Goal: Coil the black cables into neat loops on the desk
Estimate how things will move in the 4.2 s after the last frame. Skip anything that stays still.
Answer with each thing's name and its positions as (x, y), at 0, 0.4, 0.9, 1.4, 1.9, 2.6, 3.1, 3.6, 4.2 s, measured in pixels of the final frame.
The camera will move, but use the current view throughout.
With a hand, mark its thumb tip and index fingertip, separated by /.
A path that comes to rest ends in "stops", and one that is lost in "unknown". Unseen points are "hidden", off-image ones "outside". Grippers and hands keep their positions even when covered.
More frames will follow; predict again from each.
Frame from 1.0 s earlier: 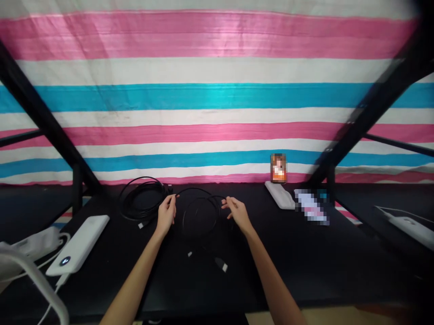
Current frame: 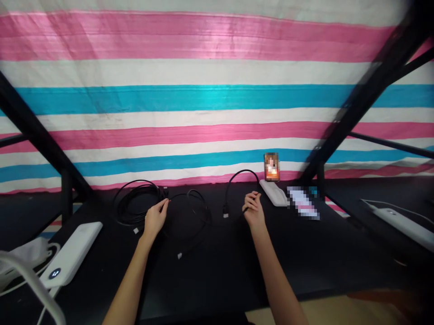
black cable: (200, 217) (200, 217) (200, 221) (199, 223) (199, 222) (202, 229) (198, 222) (208, 209) (210, 203)
left hand: (168, 202)/(169, 200) (173, 206)/(174, 204) (173, 207)/(174, 205) (174, 208)/(174, 206) (172, 204)/(172, 201) (192, 209)/(192, 204) (187, 206)/(188, 199) (198, 212)/(198, 211) (197, 209)/(194, 208)
right hand: (258, 193)/(258, 194) (259, 193)/(260, 194) (258, 192)/(258, 194) (253, 193)/(258, 196) (246, 192)/(248, 198) (216, 201)/(213, 198) (208, 212)/(208, 201) (229, 193)/(226, 200) (234, 195)/(231, 205)

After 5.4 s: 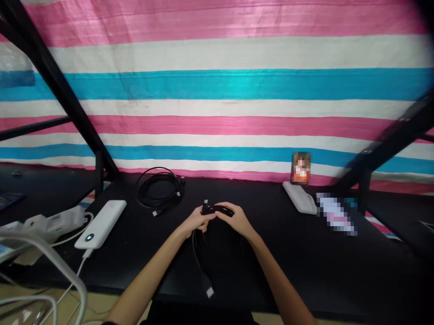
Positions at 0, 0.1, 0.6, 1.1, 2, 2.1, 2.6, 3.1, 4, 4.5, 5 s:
black cable: (217, 231) (215, 230) (221, 210) (214, 216) (208, 210) (212, 210) (215, 202) (218, 208) (225, 201) stops
left hand: (219, 215)/(214, 212) (215, 211)/(210, 208) (212, 204)/(209, 207) (209, 207)/(198, 214) (193, 192)/(187, 203) (197, 194)/(191, 202) (202, 193)/(196, 206) (207, 202)/(207, 200) (208, 212)/(208, 200) (202, 207)/(202, 196) (201, 205)/(205, 199)
right hand: (218, 212)/(215, 206) (218, 211)/(215, 206) (235, 196)/(233, 195) (223, 206)/(226, 195) (218, 207)/(223, 214) (223, 202)/(222, 209) (224, 201)/(225, 199) (236, 201)/(234, 191) (240, 207)/(244, 190) (234, 205)/(240, 192) (225, 219)/(228, 198)

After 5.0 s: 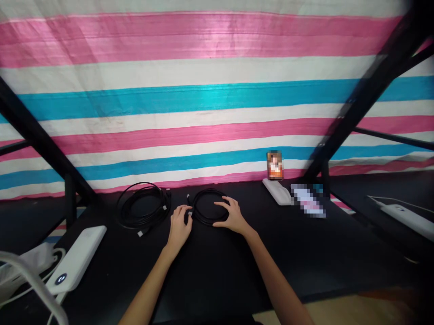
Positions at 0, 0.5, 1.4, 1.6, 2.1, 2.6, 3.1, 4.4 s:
black cable: (209, 207) (210, 197) stops
black cable: (142, 206) (142, 206) (142, 206) (142, 206) (142, 206) (139, 208) (131, 206) (140, 209)
left hand: (189, 215)/(192, 208) (186, 213)/(188, 208) (183, 212)/(187, 210) (175, 209)/(177, 203) (161, 210)/(154, 207) (159, 209)/(155, 211) (136, 205)/(137, 206) (162, 207)/(161, 207)
right hand: (214, 225)/(215, 204) (221, 210)/(220, 203) (216, 214)/(215, 210) (217, 213)/(216, 208) stops

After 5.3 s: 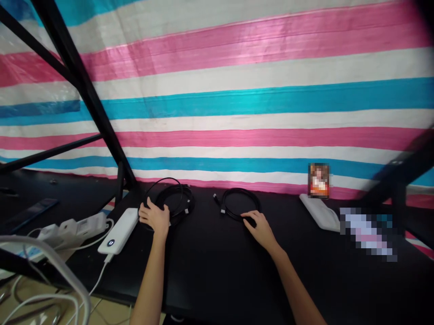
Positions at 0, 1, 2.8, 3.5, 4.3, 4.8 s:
black cable: (165, 200) (169, 195) (180, 187) (207, 248) (226, 238) (234, 217)
left hand: (164, 203)/(151, 198) (159, 198)/(148, 190) (199, 206)/(192, 193) (202, 233)/(192, 218) (216, 208)/(214, 204) (198, 203)/(196, 193)
right hand: (246, 219)/(241, 216) (245, 219)/(242, 216) (240, 216)/(237, 212) (225, 232)/(224, 219) (241, 217)/(233, 219) (279, 207)/(270, 217)

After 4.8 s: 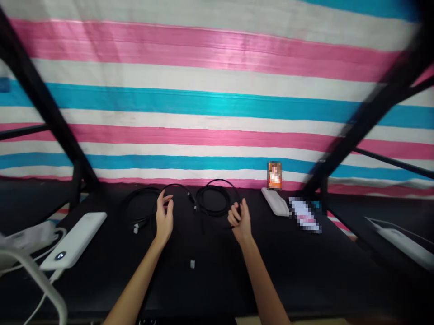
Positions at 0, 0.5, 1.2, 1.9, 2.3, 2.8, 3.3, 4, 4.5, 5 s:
black cable: (202, 209) (211, 207) (200, 222) (202, 208) (202, 214) (209, 205) (207, 215) (207, 212) (211, 202) (203, 220)
left hand: (170, 200)/(168, 190) (175, 201)/(173, 196) (179, 202)/(183, 203) (181, 203)/(184, 208) (178, 202)/(182, 206) (185, 204)/(180, 195) (180, 200)/(189, 202) (178, 202)/(181, 209) (154, 195)/(170, 198) (177, 200)/(184, 208)
right hand: (242, 198)/(235, 207) (244, 199)/(243, 209) (220, 202)/(217, 205) (228, 201)/(220, 198) (218, 206)/(215, 205) (227, 204)/(221, 207) (230, 199)/(219, 200) (249, 200)/(242, 196) (264, 202)/(255, 196) (227, 202)/(214, 198)

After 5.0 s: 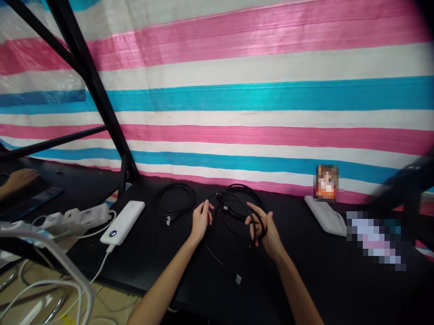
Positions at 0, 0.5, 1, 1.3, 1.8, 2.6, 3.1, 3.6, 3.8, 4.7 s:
black cable: (234, 226) (237, 226) (236, 224) (238, 228) (236, 227) (224, 223) (222, 218) (232, 205) (237, 207) (229, 229)
left hand: (207, 201)/(213, 209) (207, 203)/(212, 208) (215, 205)/(214, 204) (225, 212)/(225, 206) (217, 207)/(221, 210) (199, 198)/(203, 204) (188, 197)/(192, 199) (159, 197)/(166, 202) (155, 197)/(164, 202) (210, 204)/(211, 207)
right hand: (264, 211)/(247, 203) (252, 222)/(245, 211) (266, 215)/(249, 210) (270, 218)/(251, 213) (264, 208)/(253, 205) (262, 208)/(254, 206) (257, 211)/(252, 205) (344, 227)/(331, 216) (369, 238)/(352, 226) (264, 208)/(245, 201)

